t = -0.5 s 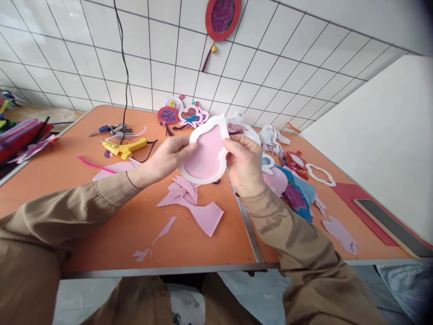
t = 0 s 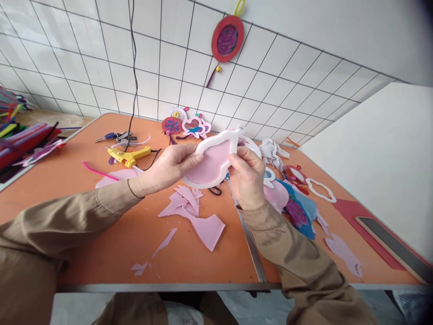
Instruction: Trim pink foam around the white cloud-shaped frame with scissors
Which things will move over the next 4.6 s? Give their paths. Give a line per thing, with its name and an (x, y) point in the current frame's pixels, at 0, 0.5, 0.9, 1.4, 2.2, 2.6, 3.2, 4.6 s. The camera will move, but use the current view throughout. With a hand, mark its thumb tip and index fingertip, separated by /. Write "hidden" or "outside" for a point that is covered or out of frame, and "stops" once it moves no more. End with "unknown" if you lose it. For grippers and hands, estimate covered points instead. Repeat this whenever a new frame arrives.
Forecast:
pink foam piece with white cloud-shaped frame: (212, 160) (209, 165) (204, 168) (200, 172) (196, 173) (197, 174) (194, 175) (163, 197)
black-handled scissors: (214, 190) (214, 190) (214, 190) (214, 190) (214, 190) (214, 190) (214, 190) (229, 171)
right hand: (228, 154)/(230, 155) (228, 155)/(232, 158) (223, 157)/(227, 160) (219, 161)/(221, 165) (214, 165)/(217, 169) (215, 164)/(218, 169) (212, 166)/(214, 171) (233, 192)/(215, 169)

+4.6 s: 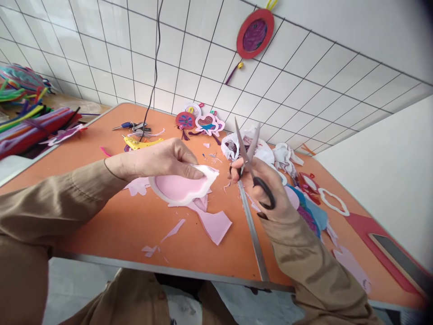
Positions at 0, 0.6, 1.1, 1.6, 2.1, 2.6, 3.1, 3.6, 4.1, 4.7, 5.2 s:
pink foam piece with white cloud-shaped frame: (181, 185) (153, 203) (149, 221) (154, 214) (150, 216) (149, 217) (152, 215) (147, 219) (150, 213) (190, 195) (192, 187)
black-handled scissors: (248, 167) (207, 211) (209, 207) (210, 204) (204, 209) (200, 212) (196, 216) (193, 217) (194, 218) (258, 157) (259, 147)
left hand: (208, 178)/(181, 185) (204, 170)/(188, 154) (216, 204)/(196, 181) (206, 187)/(189, 172) (190, 212)/(199, 203) (183, 216)/(192, 206) (193, 206)/(198, 199) (178, 223)/(197, 224) (203, 206)/(197, 189) (210, 190)/(189, 197) (212, 175)/(181, 186)
right hand: (252, 188)/(233, 164) (215, 189)/(202, 197) unknown

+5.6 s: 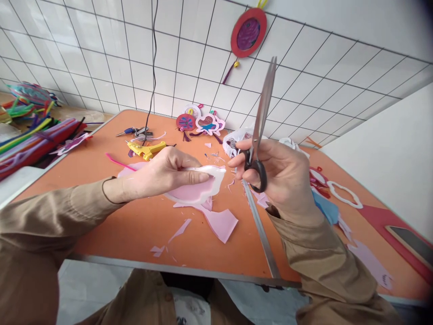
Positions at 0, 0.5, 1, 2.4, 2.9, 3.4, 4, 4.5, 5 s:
pink foam piece with white cloud-shaped frame: (194, 187) (192, 188) (189, 188) (192, 171) (190, 169) stops
black-handled scissors: (255, 146) (241, 157) (236, 170) (234, 171) (232, 172) (233, 173) (235, 174) stops
left hand: (211, 178)/(187, 188) (208, 179)/(185, 188) (202, 180)/(175, 183) (201, 178)/(188, 182) (201, 175)/(175, 182) (201, 174)/(169, 180) (197, 171)/(183, 178) stops
right hand: (235, 171)/(239, 148) (232, 181)/(228, 161) (232, 193)/(223, 176) (235, 177)/(219, 171) (238, 174)/(221, 173) (238, 174)/(220, 174) (239, 175)/(226, 176) (242, 171)/(225, 173) (241, 172)/(227, 171)

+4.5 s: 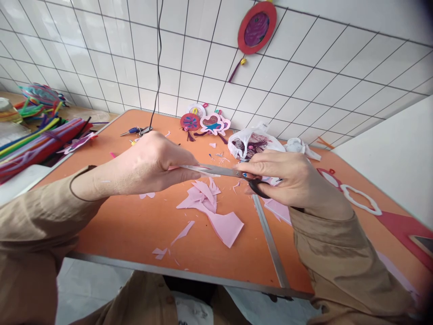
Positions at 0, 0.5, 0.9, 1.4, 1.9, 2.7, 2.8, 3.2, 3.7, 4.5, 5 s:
pink foam piece with white cloud-shaped frame: (194, 169) (193, 167) (192, 166) (193, 167) (192, 167) (192, 166) (191, 166) (194, 166) (180, 176) (187, 173) (188, 178)
black-handled scissors: (242, 174) (243, 176) (244, 174) (246, 174) (245, 174) (243, 172) (243, 171) (246, 170) (255, 159) (225, 187) (218, 189)
left hand: (201, 173)/(187, 179) (199, 171)/(186, 176) (199, 171)/(189, 175) (199, 173)/(188, 176) (198, 172)/(194, 174) (197, 171)/(189, 175) (197, 172)/(188, 176) (197, 171)/(186, 176) (199, 161)/(159, 170) (193, 176)/(175, 184) (186, 177)/(172, 185)
right hand: (249, 173)/(231, 175) (248, 174)/(233, 173) (254, 170)/(237, 171) (253, 170)/(234, 173) (252, 173)/(228, 172) (254, 169)/(236, 173) (254, 169)/(236, 173) (255, 166)/(239, 170) (252, 164)/(244, 154) (251, 182)/(236, 182) (251, 182)/(234, 186)

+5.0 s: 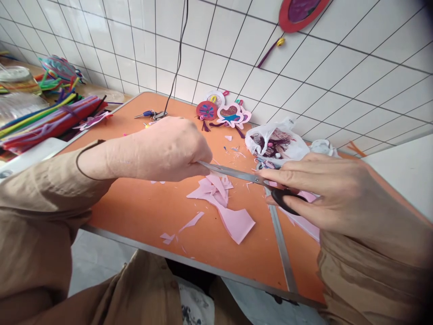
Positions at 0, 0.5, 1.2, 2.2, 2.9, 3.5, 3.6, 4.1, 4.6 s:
pink foam piece with white cloud-shaped frame: (206, 166) (206, 166) (206, 165) (197, 157) (198, 164) (204, 175) (204, 176) (206, 183) (233, 158)
black-handled scissors: (258, 180) (258, 179) (258, 178) (291, 161) (254, 169) (244, 179) (252, 181) stops
left hand: (204, 165)/(188, 171) (203, 167)/(189, 172) (205, 165)/(188, 171) (224, 152)/(183, 148) (232, 155)/(189, 157) (234, 167)/(195, 165) (233, 169)/(196, 166) (234, 183)/(204, 180) (231, 157)/(209, 157)
right hand: (279, 178)/(258, 181) (279, 177)/(258, 180) (276, 176)/(257, 179) (283, 170)/(270, 162) (257, 172)/(254, 168) (247, 181)/(243, 175) (241, 160)/(240, 160) (235, 172)/(236, 178) (278, 147)/(279, 150)

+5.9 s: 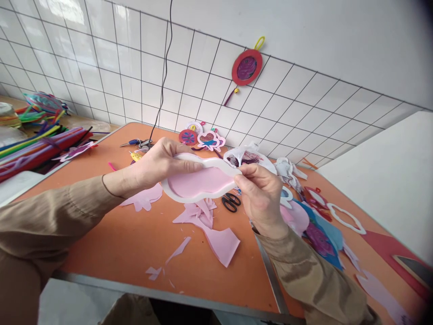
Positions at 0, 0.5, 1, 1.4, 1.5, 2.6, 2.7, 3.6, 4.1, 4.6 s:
pink foam piece with white cloud-shaped frame: (200, 180) (200, 181) (198, 181) (198, 180) (198, 180) (196, 177) (198, 177) (185, 204) (177, 214) (177, 218)
black-handled scissors: (229, 200) (229, 200) (229, 200) (229, 200) (229, 200) (229, 200) (229, 200) (226, 197) (236, 210) (229, 224)
left hand: (208, 167)/(199, 174) (208, 173)/(212, 155) (207, 172)/(208, 166) (207, 170)/(203, 171) (208, 170)/(201, 170) (208, 172)/(195, 173) (207, 172)/(193, 173) (198, 201)/(182, 196) (188, 210)/(175, 208) (185, 210)/(176, 211)
right hand: (232, 175)/(232, 177) (233, 175)/(233, 176) (232, 175)/(232, 177) (231, 177)/(231, 178) (231, 176)/(232, 178) (234, 175)/(228, 175) (238, 170)/(230, 167) (235, 204)/(225, 196) (234, 225)/(227, 201) (231, 229)/(218, 219)

